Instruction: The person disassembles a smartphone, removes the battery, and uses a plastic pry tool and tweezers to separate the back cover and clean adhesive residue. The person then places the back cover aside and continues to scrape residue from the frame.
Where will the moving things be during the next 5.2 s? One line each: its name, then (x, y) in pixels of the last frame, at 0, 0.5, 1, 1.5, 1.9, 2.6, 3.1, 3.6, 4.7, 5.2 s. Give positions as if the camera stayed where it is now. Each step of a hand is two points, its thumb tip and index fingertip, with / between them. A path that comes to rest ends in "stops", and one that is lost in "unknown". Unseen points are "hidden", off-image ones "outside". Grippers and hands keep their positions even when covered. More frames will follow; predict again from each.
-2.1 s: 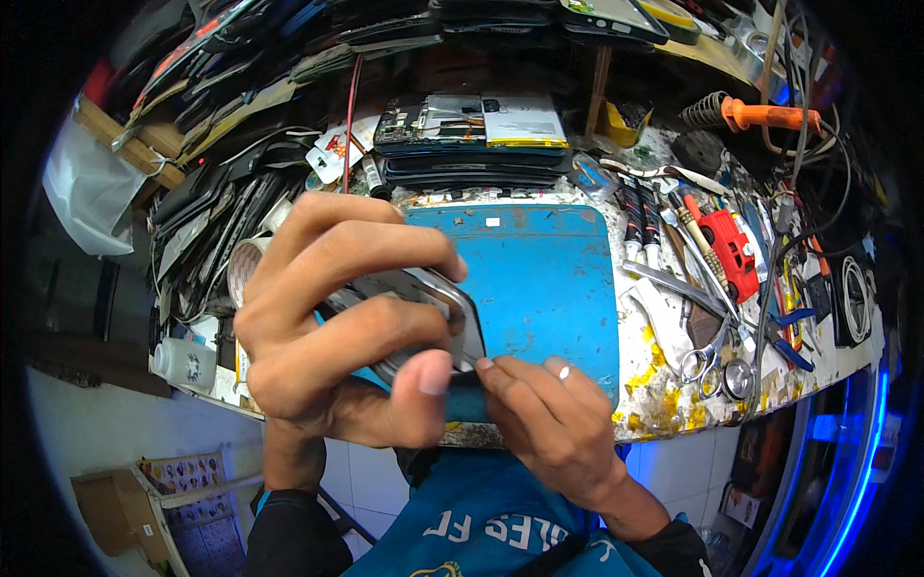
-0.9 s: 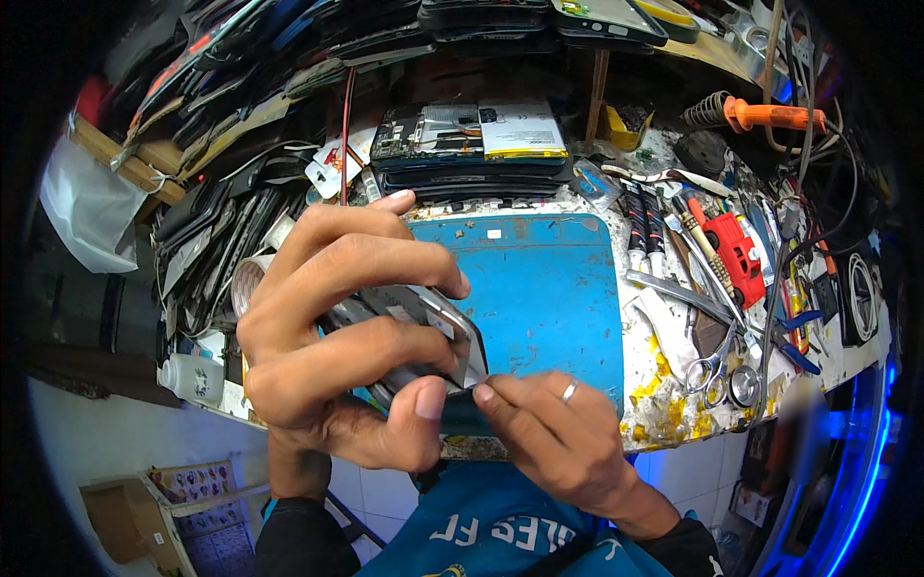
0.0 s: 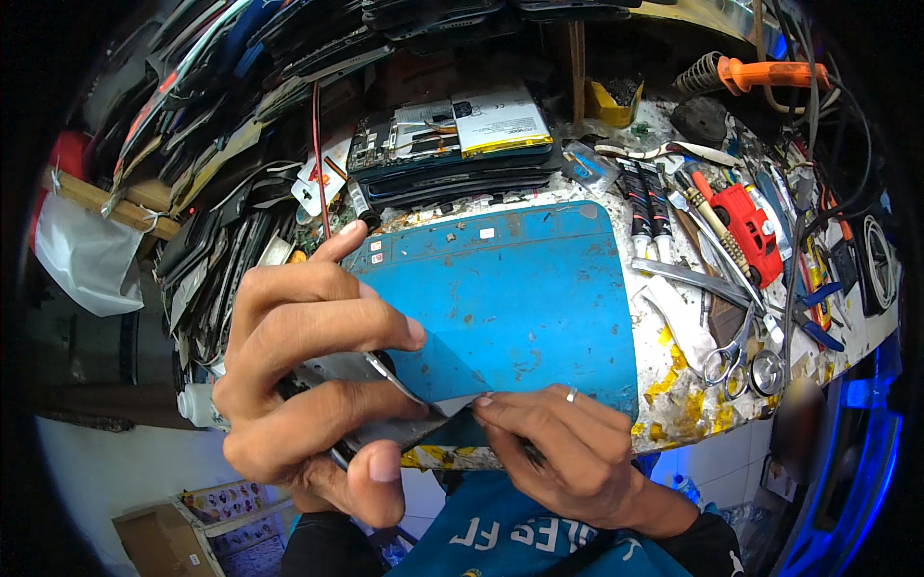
grey phone frame with black rim: (368, 418) (364, 413) (370, 412) (369, 411) (367, 412) (375, 410) (370, 425) (371, 425) (372, 412) (345, 404)
phone display panel with orange flex cable: (423, 368) (421, 360) (425, 361) (422, 361) (416, 362) (424, 354) (423, 354) (425, 352) (436, 345) (391, 322)
white utility knife: (528, 444) (531, 431) (497, 427) (457, 421) (459, 420) (473, 408) (486, 406) (507, 415) (604, 392) (604, 392)
left hand: (401, 467)/(382, 396) (400, 476)/(380, 398) (408, 462)/(395, 385) (406, 461)/(391, 386) (403, 461)/(395, 380) (407, 468)/(400, 370) (389, 474)/(383, 383) (385, 470)/(376, 391) (424, 458)/(414, 364) (382, 458)/(247, 310)
right hand: (495, 425)/(486, 405) (492, 420)/(490, 402) (507, 450)/(489, 420) (494, 446)/(471, 401) (492, 436)/(474, 406) (508, 428)/(490, 400) (508, 426)/(504, 397) (505, 425)/(508, 400) (443, 394)/(428, 315) (445, 384)/(418, 327)

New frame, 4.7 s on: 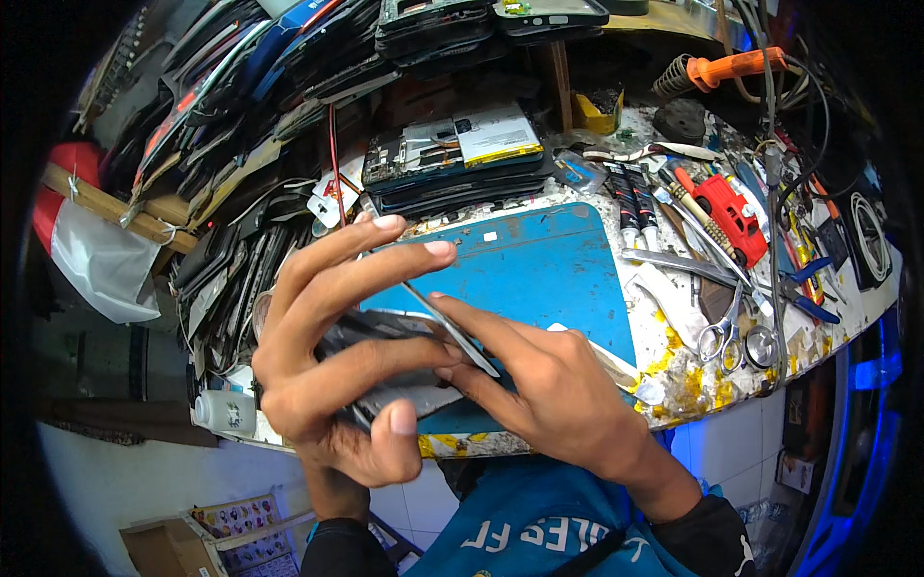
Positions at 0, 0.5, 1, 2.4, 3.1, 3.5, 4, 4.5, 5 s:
grey phone frame with black rim: (393, 378) (371, 364) (374, 402) (408, 439) (406, 434) (416, 448) stops
phone display panel with orange flex cable: (448, 326) (406, 315) (400, 353) (492, 268) (492, 264) (496, 268) (494, 265) (484, 264) (491, 258)
left hand: (440, 411)/(429, 340) (404, 407)/(283, 291) (482, 454)/(294, 339) (498, 499)/(402, 375) (496, 463)/(390, 351) (513, 465)/(366, 402) (521, 481)/(356, 413) (505, 485)/(415, 385) (515, 483)/(405, 392)
right hand: (455, 378)/(440, 305) (456, 371)/(431, 318) (425, 377)/(398, 319) (466, 342)/(480, 325) (463, 340)/(484, 301) (470, 337)/(485, 310) (467, 335)/(487, 303) (467, 335)/(487, 298) (480, 333)/(514, 251)

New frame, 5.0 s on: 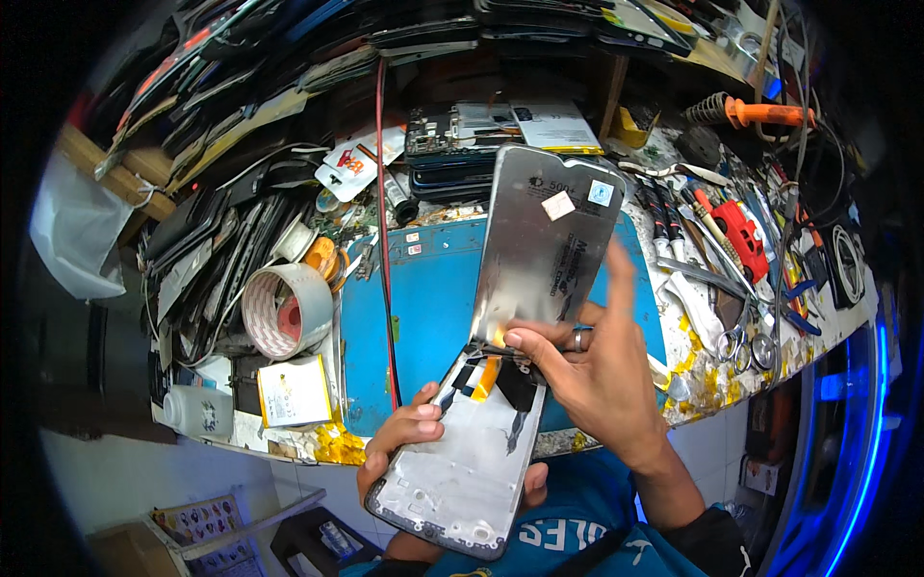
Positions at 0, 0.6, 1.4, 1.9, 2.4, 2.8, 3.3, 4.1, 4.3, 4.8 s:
grey phone frame with black rim: (465, 457) (461, 454) (523, 339) (457, 397) (433, 438) (433, 443) (431, 443) (408, 476) (413, 483) (403, 498)
phone display panel with orange flex cable: (543, 252) (538, 258) (577, 247) (575, 264) (574, 261) (569, 260) (578, 266) (591, 281) (590, 272) (580, 307)
left hand: (555, 484)/(458, 392) (559, 463)/(401, 404) (585, 389)/(400, 288) (558, 428)/(353, 352) (509, 455)/(380, 365) (511, 458)/(392, 364) (511, 456)/(408, 364) (517, 475)/(364, 388) (519, 482)/(362, 395) (510, 487)/(386, 430)
right hand: (526, 330)/(565, 248) (502, 375)/(485, 334) (536, 345)/(514, 311) (523, 356)/(531, 339) (526, 355)/(508, 353) (538, 361)/(504, 369) (520, 367)/(503, 310) (525, 387)/(685, 274) (530, 377)/(656, 265) (508, 394)/(508, 384)

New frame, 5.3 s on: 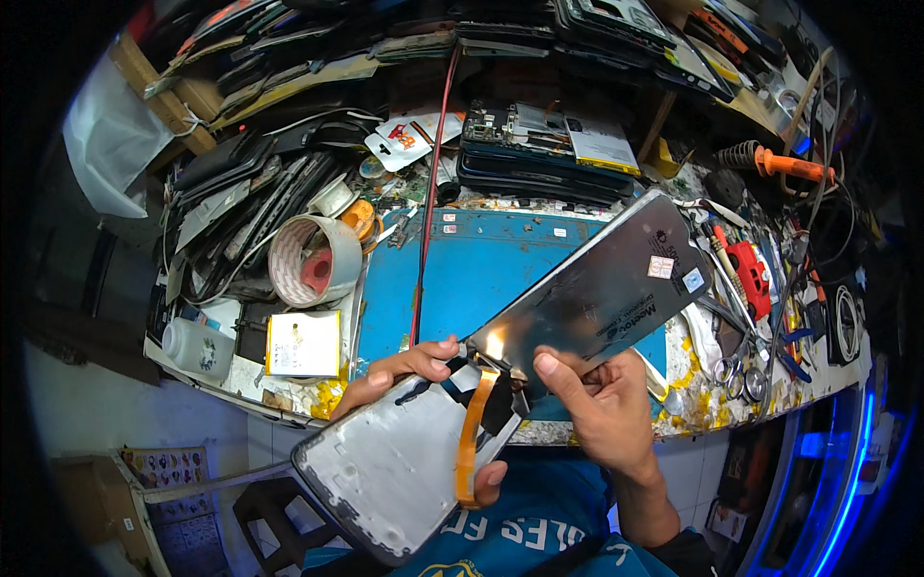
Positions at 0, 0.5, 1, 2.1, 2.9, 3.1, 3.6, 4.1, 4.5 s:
grey phone frame with black rim: (397, 464) (427, 451) (432, 457) (422, 435) (415, 420) (452, 434) (457, 433) (430, 440) (410, 442)
phone display panel with orange flex cable: (595, 291) (577, 277) (573, 277) (682, 267) (637, 261) (623, 274) (580, 301) (533, 331) (544, 339)
left hand: (505, 483)/(396, 377) (521, 452)/(413, 359) (524, 451)/(427, 366) (505, 452)/(408, 346) (391, 484)/(462, 323) (438, 504)/(496, 346) (446, 492)/(494, 341) (403, 504)/(447, 379) (394, 511)/(419, 342)
right hand: (532, 369)/(525, 357) (524, 366)/(523, 355) (535, 346)/(528, 326) (649, 330)/(641, 310) (633, 312)/(622, 269) (632, 315)/(576, 282) (623, 364)/(544, 308) (526, 431)/(565, 332) (545, 413)/(571, 350)

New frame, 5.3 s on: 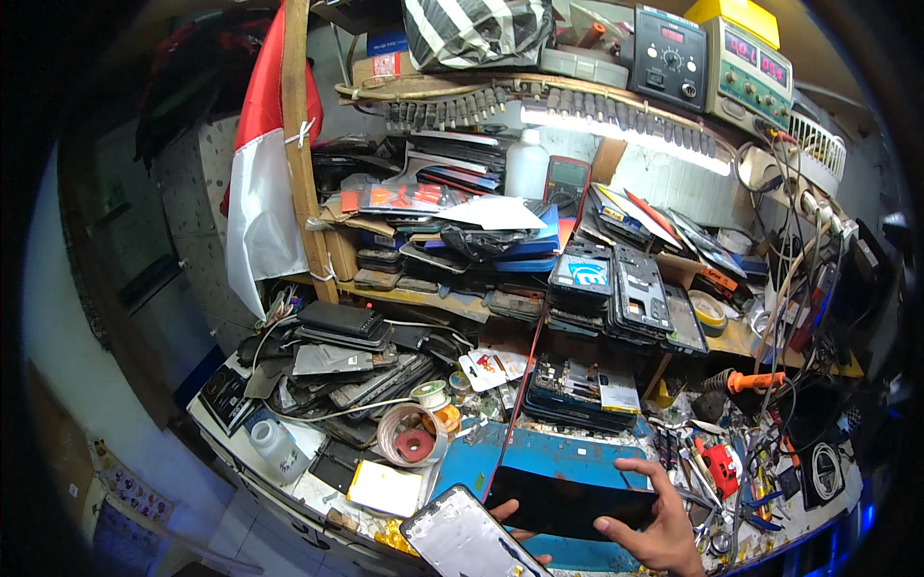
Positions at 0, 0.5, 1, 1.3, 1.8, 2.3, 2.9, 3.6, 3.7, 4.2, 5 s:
grey phone frame with black rim: (465, 545) (449, 515) (413, 461) hidden hidden hidden hidden (419, 519) (425, 517) (467, 520) (497, 530)
phone display panel with orange flex cable: (570, 505) (509, 466) (485, 407) (462, 229) (458, 141) (471, 132) (468, 135) (457, 137) stops
left hand: outside/(487, 504) (474, 550)/(465, 453) (478, 466)/(455, 388) (446, 455)/(426, 388) (417, 452)/(402, 392) (415, 453)/(406, 396) (415, 466)/(409, 407) (432, 543)/(417, 455) (430, 544)/(418, 457) (468, 540)/(462, 450) (506, 551)/(496, 463)
right hand: (595, 528)/(616, 472) (578, 489)/(551, 410) (527, 452)/(500, 351) (490, 272)/(477, 192) (449, 141)/(466, 124) (489, 127)/(499, 110) (488, 123)/(482, 106) (663, 298)/(688, 278) (739, 343)/(755, 326) (669, 404)/(680, 393) (658, 433)/(665, 417)

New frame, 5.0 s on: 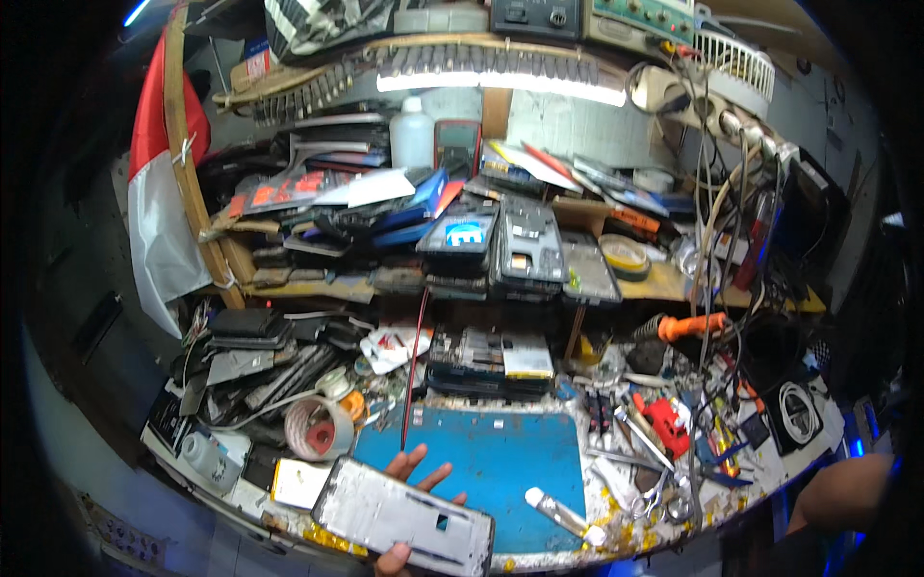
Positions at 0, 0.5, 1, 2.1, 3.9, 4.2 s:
grey phone frame with black rim: (401, 519) (405, 516) (412, 522) (428, 515) (421, 517) (418, 513)
left hand: (406, 542)/(397, 448) (408, 541)/(411, 447) (410, 543)/(419, 451) (335, 521)/(460, 474) (332, 513)/(457, 484) (330, 510)/(456, 484)
right hand: (571, 398)/(578, 379) (593, 517)/(600, 498) (608, 514)/(613, 495) (498, 549)/(509, 538) (484, 555)/(498, 553) (482, 553)/(498, 554)

